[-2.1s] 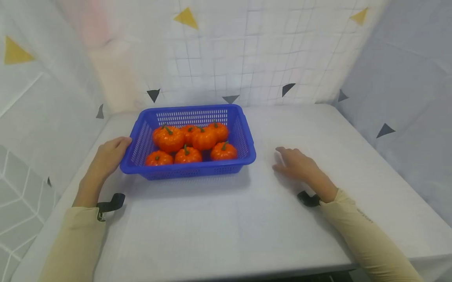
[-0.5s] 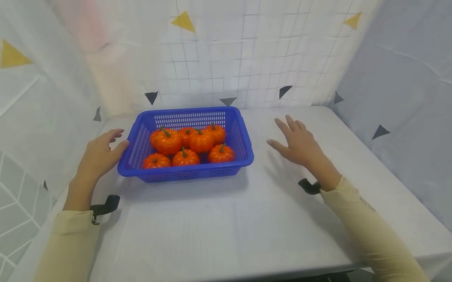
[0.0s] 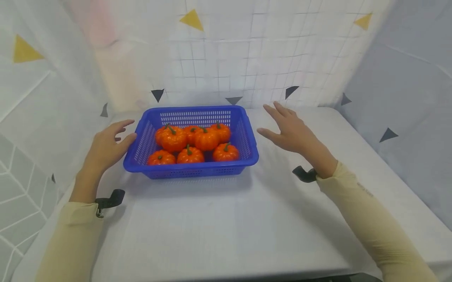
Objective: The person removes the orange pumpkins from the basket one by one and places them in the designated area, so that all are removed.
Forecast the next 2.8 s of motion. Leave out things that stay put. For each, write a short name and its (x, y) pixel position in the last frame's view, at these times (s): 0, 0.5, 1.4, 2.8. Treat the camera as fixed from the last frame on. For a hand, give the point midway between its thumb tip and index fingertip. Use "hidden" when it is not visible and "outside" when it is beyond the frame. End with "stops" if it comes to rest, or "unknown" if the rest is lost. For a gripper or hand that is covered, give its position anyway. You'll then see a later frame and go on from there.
left hand: (139, 128) (145, 130) (148, 137) (148, 138)
right hand: (267, 119) (237, 119) (209, 122) (205, 135)

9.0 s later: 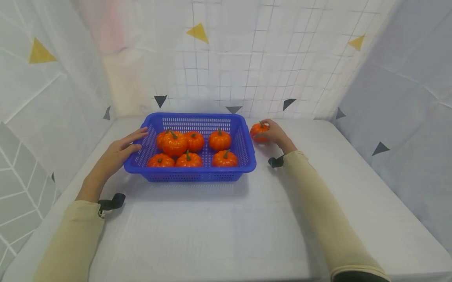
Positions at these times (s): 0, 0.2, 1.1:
right hand: (263, 130) (263, 128) (257, 102)

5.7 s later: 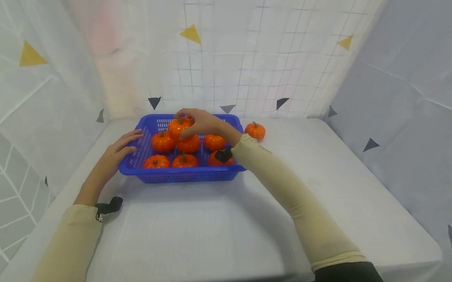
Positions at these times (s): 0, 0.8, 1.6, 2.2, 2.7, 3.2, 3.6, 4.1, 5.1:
small orange pumpkin: (181, 129) (198, 123) (222, 115) (248, 111) (264, 114) (270, 118) (273, 120) (274, 124) (275, 131)
right hand: (181, 128) (197, 122) (222, 113) (251, 109) (267, 110) (273, 114) (276, 117) (278, 119) (280, 127)

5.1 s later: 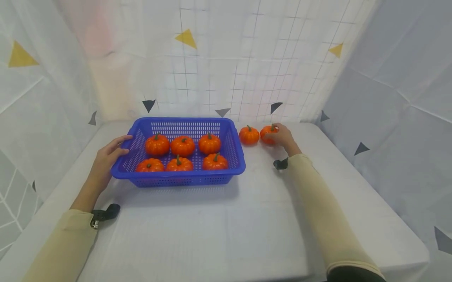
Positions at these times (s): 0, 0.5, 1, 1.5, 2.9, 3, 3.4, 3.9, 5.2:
right hand: (274, 131) (273, 131) (278, 124) (268, 112) (246, 112) (242, 112) (221, 118) (194, 135) (184, 162)

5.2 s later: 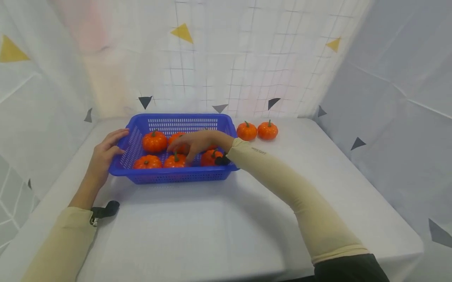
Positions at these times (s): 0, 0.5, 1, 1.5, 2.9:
small orange pumpkin: (176, 162) (176, 162) (176, 163) (179, 155) (197, 121)
right hand: (181, 158) (183, 161) (180, 163) (181, 155) (198, 117)

